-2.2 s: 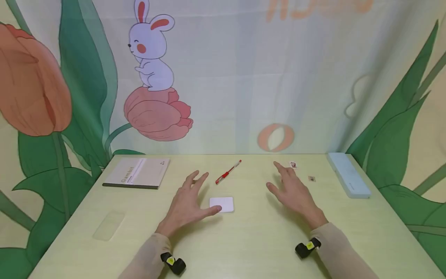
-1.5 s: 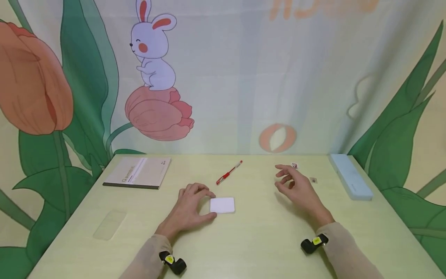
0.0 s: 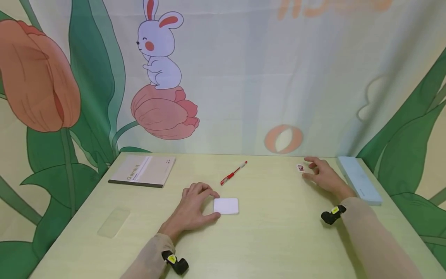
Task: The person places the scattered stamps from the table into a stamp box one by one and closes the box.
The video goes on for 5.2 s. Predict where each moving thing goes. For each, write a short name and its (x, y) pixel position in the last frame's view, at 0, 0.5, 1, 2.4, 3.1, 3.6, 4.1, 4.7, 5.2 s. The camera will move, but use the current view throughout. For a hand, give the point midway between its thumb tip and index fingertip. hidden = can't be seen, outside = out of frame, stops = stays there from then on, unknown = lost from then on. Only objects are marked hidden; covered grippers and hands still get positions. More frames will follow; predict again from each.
white stamp with red picture: (300, 167) (302, 168) (301, 167) (300, 167) (276, 168) (251, 177) (228, 190) (222, 202) (222, 203)
right hand: (297, 163) (294, 164) (295, 164) (295, 161) (272, 164) (249, 172) (228, 184) (222, 195) (221, 196)

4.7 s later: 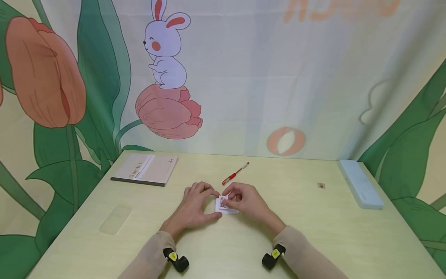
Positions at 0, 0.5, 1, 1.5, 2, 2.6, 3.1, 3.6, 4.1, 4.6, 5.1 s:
right hand: (223, 195) (223, 196) (223, 198) (223, 198) (224, 196) (223, 199) (248, 165) (287, 148) (313, 150) (317, 160) (313, 174)

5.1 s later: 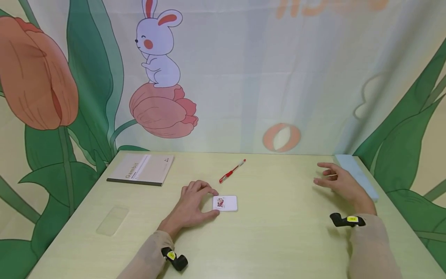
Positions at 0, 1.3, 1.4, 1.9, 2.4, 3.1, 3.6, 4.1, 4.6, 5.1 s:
small tan stamp: hidden (319, 179) (319, 179) (318, 179) (308, 173) (267, 173) (237, 192) (233, 199) stops
right hand: (309, 169) (310, 176) (310, 176) (310, 175) (301, 169) (263, 171) (237, 186) (233, 193) stops

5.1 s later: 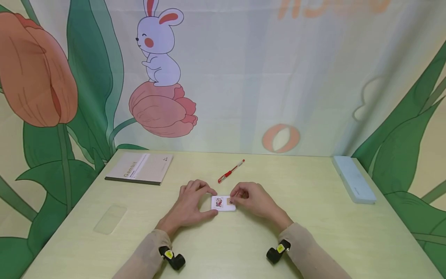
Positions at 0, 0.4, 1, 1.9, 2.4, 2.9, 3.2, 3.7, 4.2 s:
left hand: (217, 198) (217, 198) (218, 198) (219, 194) (192, 183) (143, 190) (125, 202) (123, 209) (124, 210)

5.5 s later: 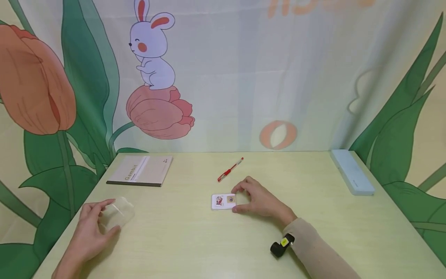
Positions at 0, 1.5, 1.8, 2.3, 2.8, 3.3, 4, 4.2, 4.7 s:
clear plastic box lid: (117, 215) (202, 191) (213, 194) (219, 198) (222, 200) stops
left hand: (126, 209) (209, 188) (214, 190) (219, 194) (221, 195) (221, 195) (217, 196) stops

